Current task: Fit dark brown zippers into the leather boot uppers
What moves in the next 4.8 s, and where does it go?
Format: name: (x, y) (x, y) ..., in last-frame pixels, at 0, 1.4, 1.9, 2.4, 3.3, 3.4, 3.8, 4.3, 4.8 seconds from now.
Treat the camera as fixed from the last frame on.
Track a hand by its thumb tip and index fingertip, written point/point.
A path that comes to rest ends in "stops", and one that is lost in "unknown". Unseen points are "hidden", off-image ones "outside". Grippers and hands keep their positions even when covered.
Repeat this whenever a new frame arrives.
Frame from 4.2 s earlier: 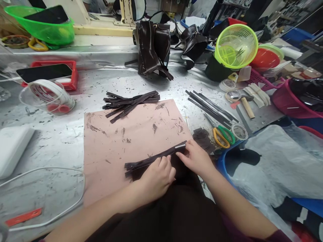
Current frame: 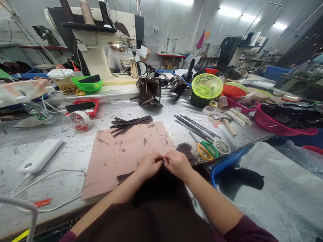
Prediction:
dark brown leather boot upper: (157, 177) (158, 177) (155, 184) (139, 144) (138, 158) (138, 159) (136, 155) (139, 161) (143, 163)
dark brown zipper: (125, 177) hidden (153, 172) (116, 94) hidden hidden hidden hidden hidden
left hand: (160, 161)/(163, 164) (159, 166)/(161, 166) (141, 196)/(147, 184) (85, 136)/(85, 133) (128, 176)/(127, 174) (129, 176)/(127, 174) (122, 169)/(114, 168) (121, 185)/(125, 182) (121, 196)/(123, 192)
right hand: (166, 157)/(164, 161) (193, 172)/(199, 177) (164, 186)/(163, 190) (149, 110)/(156, 116) (156, 162)/(161, 163) (155, 161)/(160, 164) (125, 174)/(130, 177) unknown

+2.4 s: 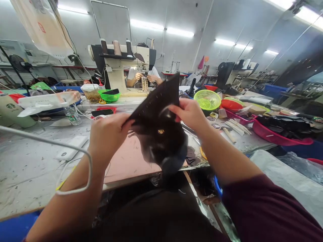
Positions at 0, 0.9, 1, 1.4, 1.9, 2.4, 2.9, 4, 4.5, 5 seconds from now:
dark brown leather boot upper: (160, 128) (150, 153) (150, 153) (150, 150) (152, 153) (155, 156) (155, 158) stops
left hand: (132, 120)/(129, 120) (142, 167)/(141, 166) (142, 167)/(141, 167) (138, 160)/(131, 160) (138, 170)/(141, 169) (137, 181)/(138, 179) (136, 183)/(138, 180) (139, 183)/(141, 177) (145, 186)/(143, 177) (142, 180)/(142, 177)
right hand: (168, 107)/(171, 112) (165, 157)/(170, 158) (165, 155)/(169, 158) (141, 162)/(145, 165) unknown

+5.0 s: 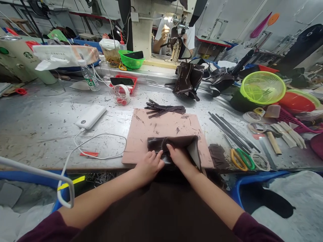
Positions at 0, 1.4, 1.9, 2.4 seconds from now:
left hand: (158, 166)/(158, 163) (169, 170)/(168, 161) (178, 170)/(179, 154) (182, 171)/(184, 153)

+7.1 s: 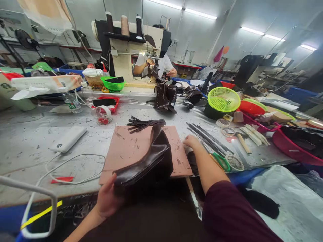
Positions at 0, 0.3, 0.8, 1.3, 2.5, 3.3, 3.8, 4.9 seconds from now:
dark brown zipper: (141, 177) (141, 177) (131, 183) (131, 185) (130, 186) (132, 183) stops
thin silver marking pen: hidden (170, 150) (152, 168) (151, 173) (151, 174) (154, 170) stops
left hand: (117, 177)/(127, 175) (121, 182)/(124, 178) (119, 187)/(131, 179) (120, 188)/(132, 180) (120, 187)/(133, 180) (121, 186)/(130, 179) (120, 187)/(132, 179) (121, 186)/(132, 177)

